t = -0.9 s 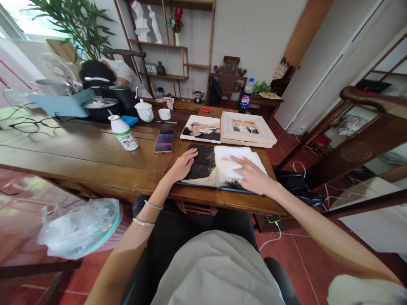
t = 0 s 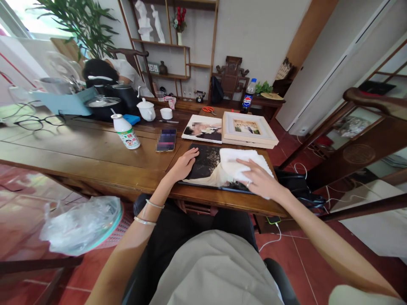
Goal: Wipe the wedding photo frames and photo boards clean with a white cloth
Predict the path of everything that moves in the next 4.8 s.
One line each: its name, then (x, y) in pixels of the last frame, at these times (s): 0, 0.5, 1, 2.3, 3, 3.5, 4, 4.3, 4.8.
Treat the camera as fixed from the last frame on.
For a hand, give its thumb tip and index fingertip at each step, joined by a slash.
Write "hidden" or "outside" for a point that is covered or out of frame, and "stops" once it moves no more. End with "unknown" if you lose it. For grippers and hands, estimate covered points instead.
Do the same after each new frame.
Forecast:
white cloth: (244, 166) (253, 167) (258, 186) (244, 155) (235, 160) (228, 176) (228, 153) (224, 159) (219, 167)
right hand: (244, 181)/(239, 182) (252, 176)/(248, 176) (265, 197)/(255, 202) (236, 159)/(230, 159) (228, 166)/(222, 163) (226, 199)/(215, 195) (219, 159)/(213, 157) (214, 172)/(206, 166) (207, 176)/(201, 172)

